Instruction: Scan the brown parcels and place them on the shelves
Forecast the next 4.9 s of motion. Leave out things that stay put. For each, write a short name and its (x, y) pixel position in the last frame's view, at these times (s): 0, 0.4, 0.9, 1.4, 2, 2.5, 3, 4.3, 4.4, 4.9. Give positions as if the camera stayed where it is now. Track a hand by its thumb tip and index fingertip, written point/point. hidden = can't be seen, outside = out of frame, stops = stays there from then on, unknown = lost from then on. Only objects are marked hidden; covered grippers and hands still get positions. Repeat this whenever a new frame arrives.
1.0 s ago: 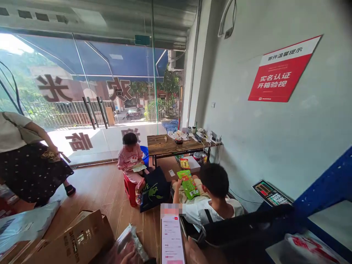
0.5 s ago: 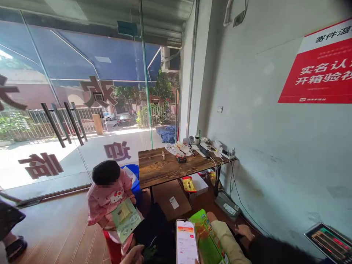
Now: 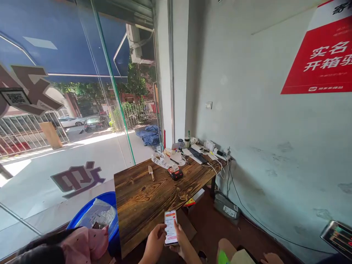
smartphone: (171, 227) (163, 201) (164, 202) (163, 204) (163, 204) (163, 204) (163, 204) (158, 221) (154, 226) outside
black and red label printer with label strip: (175, 173) (175, 173) (172, 180) (171, 193) (171, 190) (170, 190) (170, 189) (167, 187) stops
left hand: (163, 233)/(167, 227) (157, 205)/(159, 201) (162, 195)/(162, 193) (167, 191)/(167, 191) (167, 187)/(168, 190) (167, 187)/(168, 190) (164, 190)/(169, 191) (150, 225)/(158, 217) (145, 230)/(154, 218) outside
right hand: (172, 215)/(168, 222) (168, 191)/(171, 187) (169, 186)/(178, 177) (175, 184)/(175, 186) (175, 184)/(174, 185) (172, 182)/(173, 182) (171, 190)/(173, 180) (154, 247)/(163, 224) (148, 255)/(162, 224) outside

